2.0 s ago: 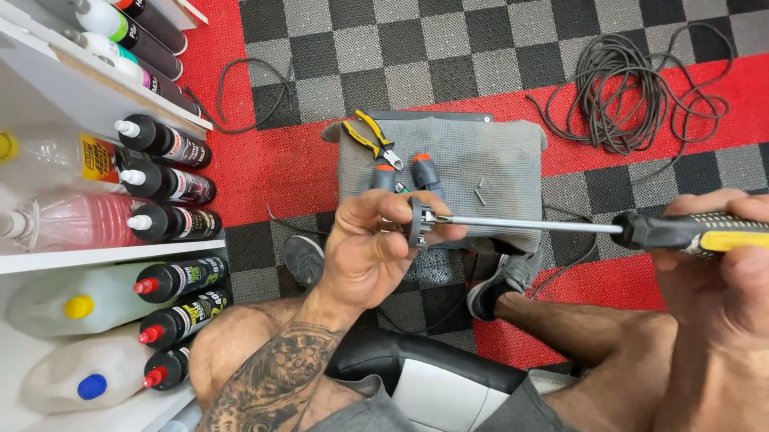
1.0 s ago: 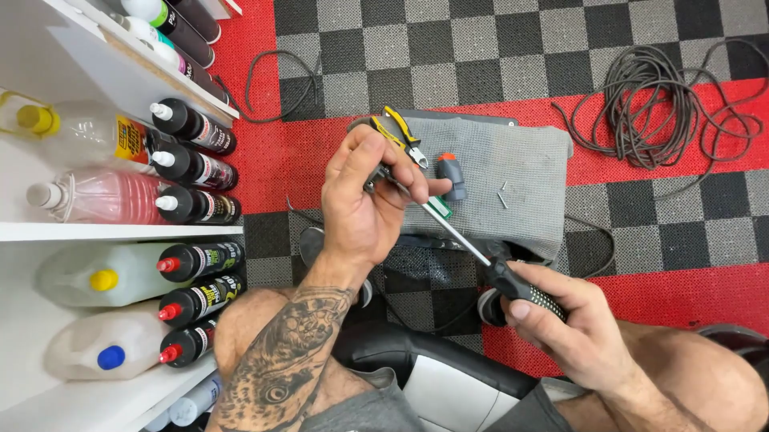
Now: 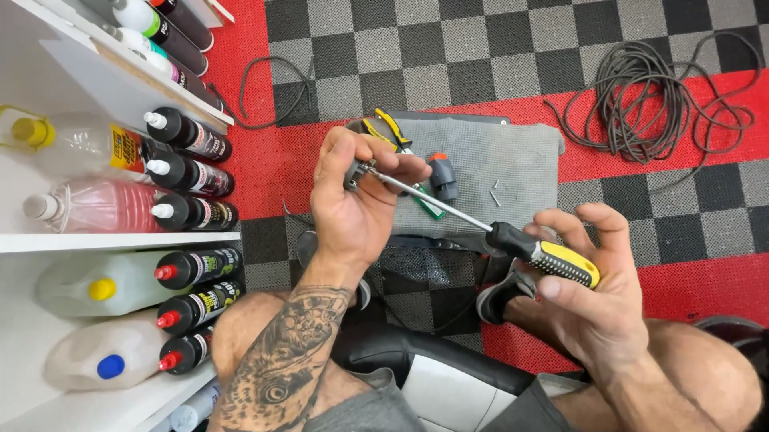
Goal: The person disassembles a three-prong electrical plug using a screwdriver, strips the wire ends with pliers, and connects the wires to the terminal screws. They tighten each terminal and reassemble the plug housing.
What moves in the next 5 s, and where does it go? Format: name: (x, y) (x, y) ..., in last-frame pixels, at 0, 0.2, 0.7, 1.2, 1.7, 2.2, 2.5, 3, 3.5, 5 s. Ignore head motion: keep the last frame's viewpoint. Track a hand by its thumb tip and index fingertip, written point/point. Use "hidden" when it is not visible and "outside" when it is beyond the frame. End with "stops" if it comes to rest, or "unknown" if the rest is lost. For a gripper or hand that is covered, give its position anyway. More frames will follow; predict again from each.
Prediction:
round gray three-prong plug insert: (356, 173) (356, 176) (353, 172) (358, 178) (370, 182) (379, 184) (375, 181) (381, 178) (389, 157) (373, 169)
black and yellow screwdriver: (490, 229) (488, 233) (487, 224) (484, 233) (502, 229) (509, 231) (508, 217) (512, 214) (525, 218) (490, 238)
left hand: (348, 140)/(367, 158) (346, 140)/(365, 158) (342, 141)/(361, 159) (346, 144)/(366, 161) (366, 162)/(379, 160) (376, 162)/(388, 158) (372, 160)/(387, 156) (376, 155)/(389, 152) (370, 148)/(394, 137) (365, 149)/(380, 151)
right hand: (552, 283)/(576, 219) (559, 257)/(549, 235) (555, 293)/(583, 229) (545, 266)/(541, 225) (583, 250)/(580, 214) (575, 244)/(573, 214) (612, 219)/(569, 207) (568, 263)/(606, 199) (576, 246)/(592, 225) (522, 273)/(525, 244)

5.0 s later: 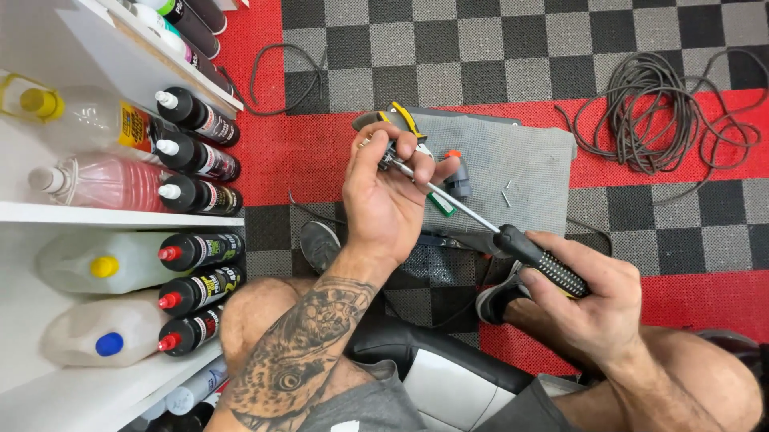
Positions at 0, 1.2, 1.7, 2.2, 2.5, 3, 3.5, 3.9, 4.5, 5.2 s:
round gray three-prong plug insert: (387, 157) (403, 156) (393, 150) (397, 150) (403, 153) (401, 147) (387, 141) (318, 125) (273, 176) (285, 190)
black and yellow screwdriver: (497, 233) (518, 211) (511, 212) (514, 209) (514, 213) (515, 205) (500, 209) (485, 177) (477, 170) (477, 170)
black cable with exposed wires: (310, 212) (310, 212) (310, 212) (310, 212) (310, 212) (310, 212) (310, 212) (310, 212) (310, 212) (304, 195)
left hand: (380, 137)/(395, 140) (391, 171)/(417, 141) (383, 150)/(399, 132) (389, 151)/(404, 130) (394, 153)/(409, 134) (394, 149)/(408, 130) (373, 136)/(387, 116) (303, 117)/(316, 95) (289, 172)/(284, 174) (305, 192)/(296, 188)
right hand: (527, 269)/(532, 241) (574, 238)/(569, 212) (580, 248)/(576, 209) (590, 240)/(585, 204) (585, 233)/(586, 198) (602, 251)/(611, 190) (526, 243)/(526, 218) (485, 202)/(501, 193) (400, 241)/(397, 229) (410, 186)/(414, 149)

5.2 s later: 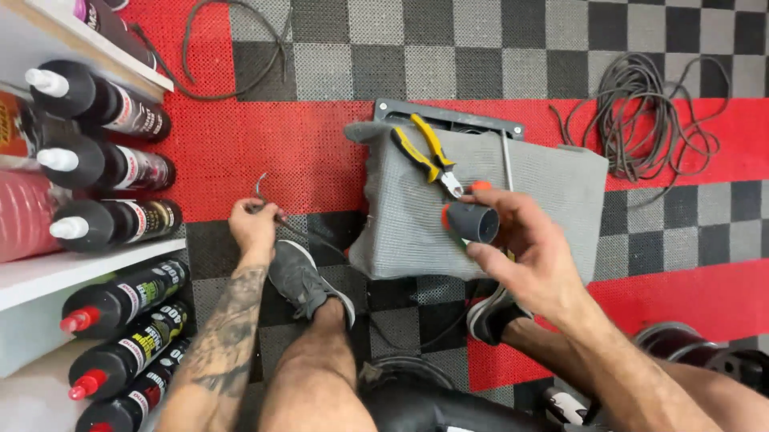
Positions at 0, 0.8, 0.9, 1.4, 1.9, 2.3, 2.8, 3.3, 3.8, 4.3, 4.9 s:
round gray three-prong plug insert: (252, 208) outside outside outside outside outside (688, 396) (689, 391) (665, 374) (637, 374) (647, 348)
gray and orange plug housing: (470, 221) (744, 325) (733, 324) (695, 317) (663, 306) (629, 302) (605, 289) (553, 292) (524, 268) (502, 286) (454, 314)
black cable with exposed wires: (284, 221) outside outside outside outside outside (721, 382) (734, 376) (746, 371) (759, 363) outside
left hand: (278, 210)/(267, 205) outside outside outside outside outside (698, 402)/(711, 381) (669, 405)/(710, 378) (721, 405)/(693, 349) (667, 403)/(636, 371) (650, 368)/(648, 321)
right hand: (471, 252)/(476, 201) outside outside outside outside/(758, 317) outside/(760, 329) outside/(767, 318) (728, 417)/(725, 338) (715, 389)/(730, 337) outside outside/(763, 362)

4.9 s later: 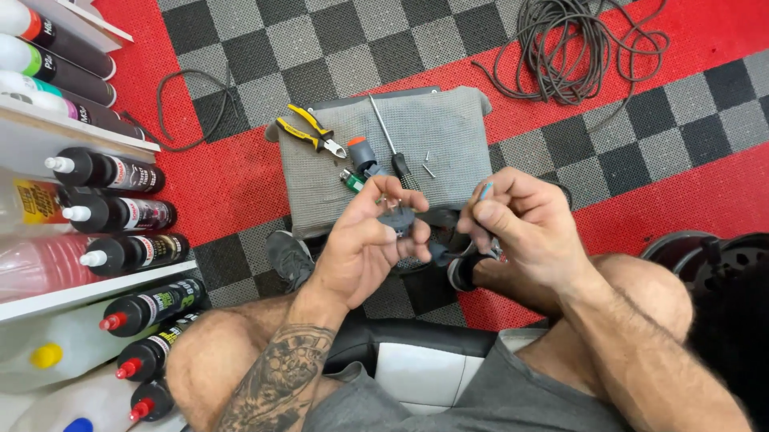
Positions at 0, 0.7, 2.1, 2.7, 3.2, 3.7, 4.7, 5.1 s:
round gray three-prong plug insert: (396, 217) (406, 198) (330, 211) (355, 238) (249, 206) (255, 214) (314, 207) (323, 212)
yellow-handled cutting pliers: (315, 134) (315, 134) (315, 134) (315, 134) (295, 128) (340, 190) (393, 229) (398, 226)
black cable with exposed wires: (478, 206) (438, 223) (394, 216) (383, 237) (283, 197) (291, 200) (355, 200) (361, 204)
left hand: (398, 231)/(396, 197) (387, 195)/(404, 191) (370, 208)/(364, 201) (379, 240)/(375, 237) (284, 190)/(285, 182) (296, 202)/(292, 193) (357, 196)/(339, 197) (366, 205)/(347, 204)
right hand: (480, 205)/(482, 202) (437, 230)/(441, 229) (413, 215)/(411, 188) (382, 242)/(385, 223) (309, 154)/(326, 126) (382, 231)/(355, 151) (412, 258)/(381, 193) (424, 253)/(388, 198)

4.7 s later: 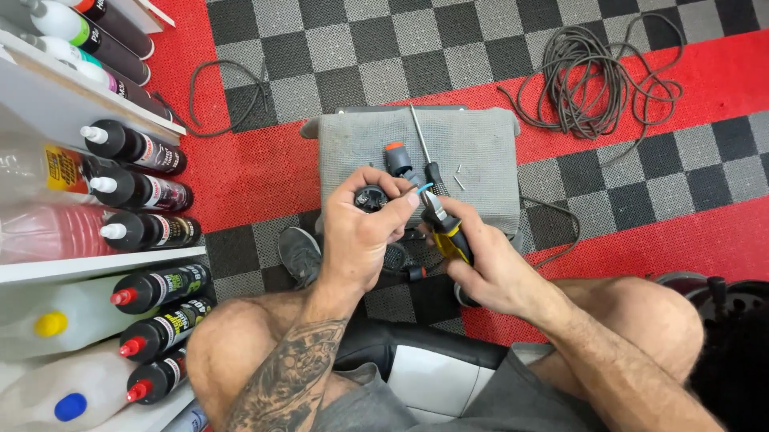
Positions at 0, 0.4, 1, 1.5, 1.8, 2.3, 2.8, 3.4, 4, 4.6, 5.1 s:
round gray three-prong plug insert: (370, 199) (375, 206) (407, 202) (381, 188) (366, 178) stops
yellow-handled cutting pliers: (446, 228) (445, 227) (451, 228) (463, 226) (467, 225) (465, 231) (458, 229) (468, 197) (471, 199) (471, 197) (459, 207)
black cable with exposed wires: (411, 197) (412, 202) (422, 208) (413, 210) (414, 211) (426, 207) (421, 211) (427, 194) (429, 198) (428, 206) (426, 203)
left hand: (414, 194)/(396, 193) (417, 203)/(399, 201) (433, 214)/(413, 200) (414, 182)/(405, 186) (371, 185)/(365, 164) (443, 220)/(433, 196) (442, 213)/(419, 221) (426, 197)/(435, 188) (432, 199)/(439, 192) (431, 196)/(436, 197) (430, 192)/(435, 195)
right hand: (452, 260)/(431, 195) (460, 257)/(433, 201) (458, 267)/(436, 239) (461, 256)/(449, 222) (475, 257)/(457, 218) (476, 261)/(454, 221) (466, 258)/(446, 228) (465, 231)/(458, 189) (472, 230)/(464, 194) (478, 234)/(460, 192) (475, 237)/(447, 184)

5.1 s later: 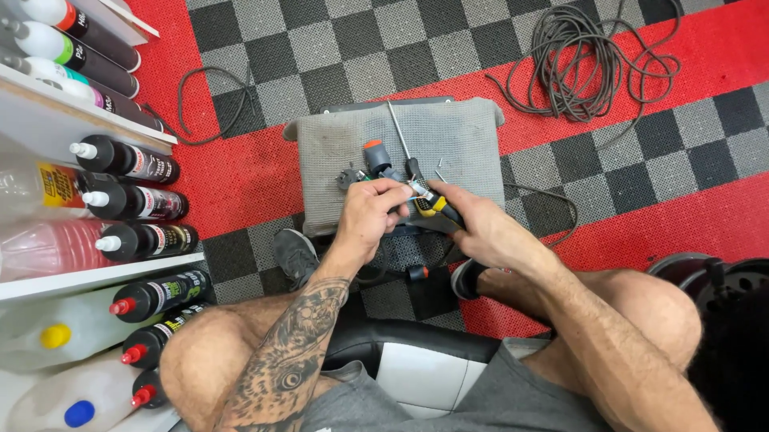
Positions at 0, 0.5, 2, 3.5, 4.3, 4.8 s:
round gray three-prong plug insert: (348, 179) (348, 179) (348, 179) (345, 188) (394, 213) (390, 227)
yellow-handled cutting pliers: (437, 203) (439, 205) (452, 195) (460, 171) stops
black cable with exposed wires: (405, 200) (405, 198) (388, 194) (436, 217) (431, 241) (440, 251)
left hand: (408, 189)/(414, 191) (409, 200)/(412, 199) (385, 191)/(398, 196) (345, 202)/(332, 173) (373, 216)/(394, 193) (365, 239)/(383, 221)
right hand: (456, 232)/(425, 180) (459, 225)/(429, 190) (463, 222)/(443, 192) (426, 215)/(422, 209) (423, 252)/(421, 244) (433, 269)/(442, 256)

